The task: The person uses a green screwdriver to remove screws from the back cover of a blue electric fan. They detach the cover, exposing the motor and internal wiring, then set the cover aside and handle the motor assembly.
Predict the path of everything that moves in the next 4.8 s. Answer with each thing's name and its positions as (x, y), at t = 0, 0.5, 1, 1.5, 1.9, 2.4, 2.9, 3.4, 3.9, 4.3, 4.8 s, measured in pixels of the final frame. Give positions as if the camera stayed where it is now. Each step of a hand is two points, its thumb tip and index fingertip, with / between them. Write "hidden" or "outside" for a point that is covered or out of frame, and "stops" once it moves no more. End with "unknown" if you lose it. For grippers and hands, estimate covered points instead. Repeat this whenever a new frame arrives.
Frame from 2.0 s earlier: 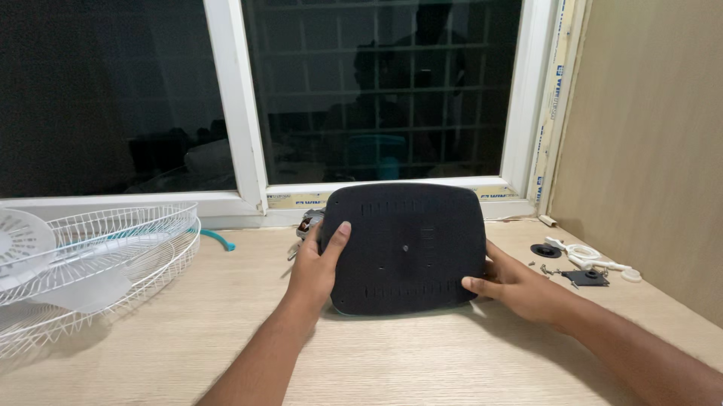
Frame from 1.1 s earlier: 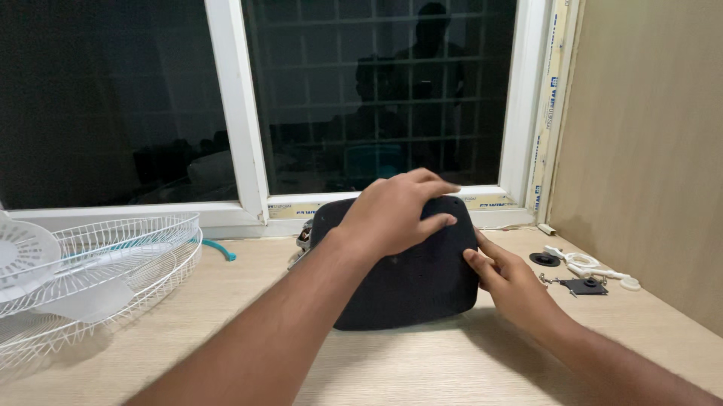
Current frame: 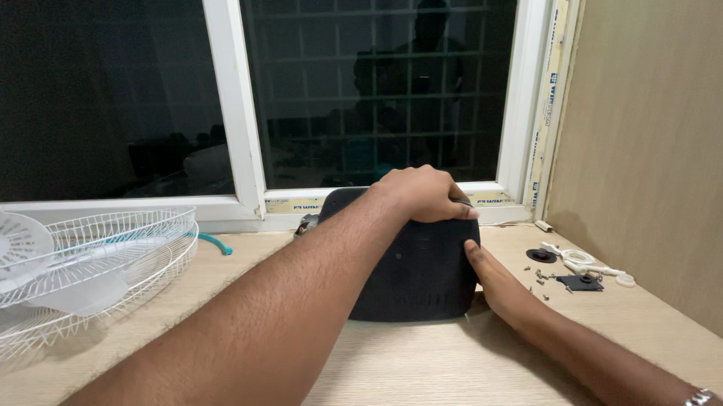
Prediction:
blue fan body with black base cover: (398, 256) (390, 253) (388, 247) (389, 244) (389, 240) (393, 245) (382, 249) (385, 253) (373, 251) (378, 242) (377, 247)
left hand: (479, 219)/(462, 201) (460, 227)/(455, 204) (393, 190)/(369, 146) (338, 281)/(323, 264) (336, 291)/(323, 268) (336, 291)/(324, 262) (318, 238)/(318, 246) (312, 203)/(321, 212) (305, 196)/(315, 200) (313, 202)/(312, 202) (414, 211)/(404, 178)
right hand: (469, 238)/(459, 243) (434, 298)/(453, 247) (440, 292)/(459, 255) (455, 282)/(464, 284) (443, 276)/(457, 257) (453, 277)/(451, 272) (445, 283)/(446, 268) (450, 276)/(446, 271) (442, 287)/(449, 254) (457, 261)/(457, 230) (450, 270)/(456, 259)

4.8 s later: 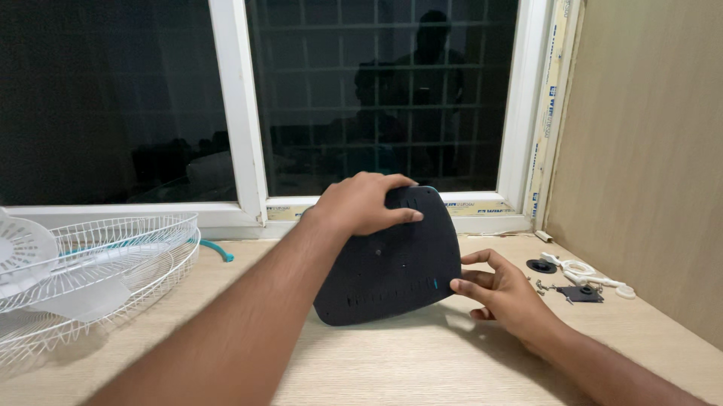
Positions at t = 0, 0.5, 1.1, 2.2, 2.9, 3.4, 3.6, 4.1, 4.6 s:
blue fan body with black base cover: (381, 255) (391, 260) (391, 261) (400, 262) stops
left hand: (417, 220)/(408, 187) (446, 226)/(434, 199) (445, 225)/(432, 201) (457, 234)/(444, 205) (457, 233)/(443, 205) (457, 234)/(445, 205) (457, 234)/(446, 205) (458, 229)/(441, 202) (460, 230)/(457, 205)
right hand: (454, 279)/(460, 268) (521, 258)/(521, 257) (541, 303)/(532, 297) (485, 220)/(476, 219) (477, 214)/(468, 219) (469, 216)/(475, 224) (469, 217)/(475, 232) (510, 216)/(507, 231) (521, 312)/(540, 307)

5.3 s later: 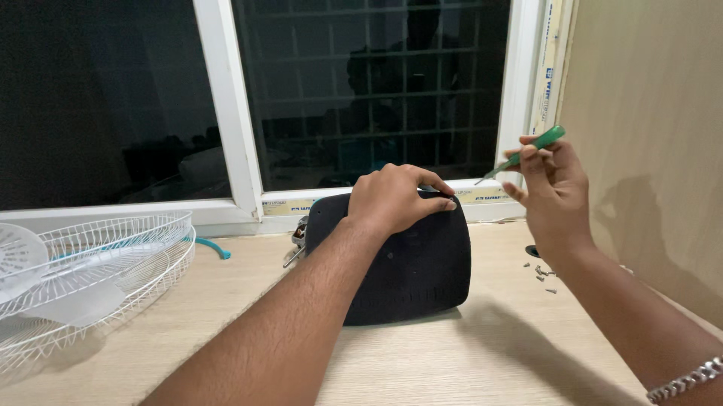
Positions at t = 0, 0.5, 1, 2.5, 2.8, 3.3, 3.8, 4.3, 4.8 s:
green screwdriver: (521, 156) (494, 190) (487, 200) (484, 200) (479, 201) (478, 203) (480, 203) (475, 200) (481, 199)
right hand: (530, 150)/(522, 147) (486, 193)/(501, 181) (480, 206)/(486, 190) (472, 215)/(472, 193) (474, 219)/(463, 196) (478, 217)/(471, 191) (477, 219)/(470, 208) (481, 208)/(478, 198) (474, 208)/(484, 192)

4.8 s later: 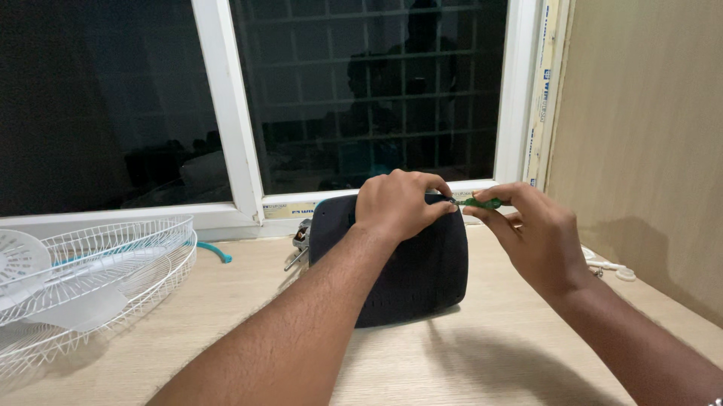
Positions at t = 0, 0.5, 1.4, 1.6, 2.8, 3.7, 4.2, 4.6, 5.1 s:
green screwdriver: (481, 203) (486, 214) (481, 213) (482, 211) (474, 209) (467, 208) (478, 212) stops
left hand: (455, 215)/(441, 200) (452, 212)/(439, 198) (446, 214)/(434, 197) (447, 214)/(435, 197) (443, 225)/(437, 196) stops
right hand: (474, 211)/(484, 195) (480, 225)/(489, 216) (479, 217)/(483, 217) (473, 217)/(478, 215) (470, 205)/(461, 218) (455, 204)/(446, 222) (458, 200)/(450, 210) (470, 207)/(466, 216) (464, 205)/(461, 192)

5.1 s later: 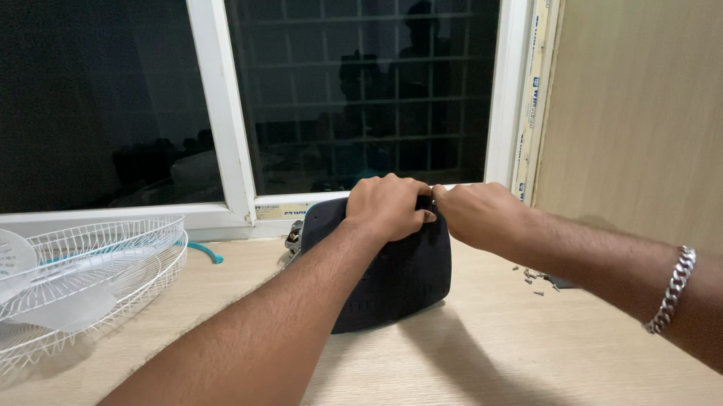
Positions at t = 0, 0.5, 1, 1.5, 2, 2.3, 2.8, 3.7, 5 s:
green screwdriver: (467, 214) (465, 213) (485, 222) (463, 185) (470, 185) (476, 198) (482, 223) (476, 215) (475, 208)
left hand: (433, 222)/(429, 199) (430, 220)/(427, 200) (439, 225)/(434, 198) (446, 220)/(437, 205) (443, 218)/(433, 204) (441, 218)/(432, 200) (447, 222)/(431, 202) stops
right hand: (456, 208)/(453, 195) (442, 198)/(436, 218) (443, 200)/(454, 217) (450, 181)/(440, 167) (463, 191)/(469, 182) (472, 209)/(474, 200) (474, 232)/(480, 226) (470, 229)/(469, 215) (471, 225)/(469, 213)

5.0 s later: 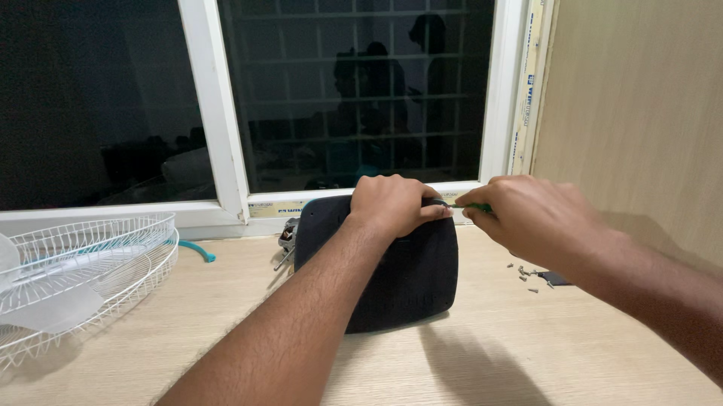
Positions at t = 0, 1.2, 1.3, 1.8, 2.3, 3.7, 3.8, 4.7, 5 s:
green screwdriver: (474, 206) (465, 212) (471, 211) (471, 218) (460, 208) (456, 204) stops
left hand: (450, 219)/(431, 206) (439, 216)/(430, 203) (440, 216)/(430, 204) (439, 214)/(430, 203) stops
right hand: (470, 224)/(468, 211) (461, 212)/(454, 223) (469, 206)/(460, 223) (467, 210)/(463, 225) (468, 210)/(489, 227) (453, 206)/(471, 208) (449, 204)/(468, 207) (453, 211)/(465, 229) (453, 209)/(465, 216)

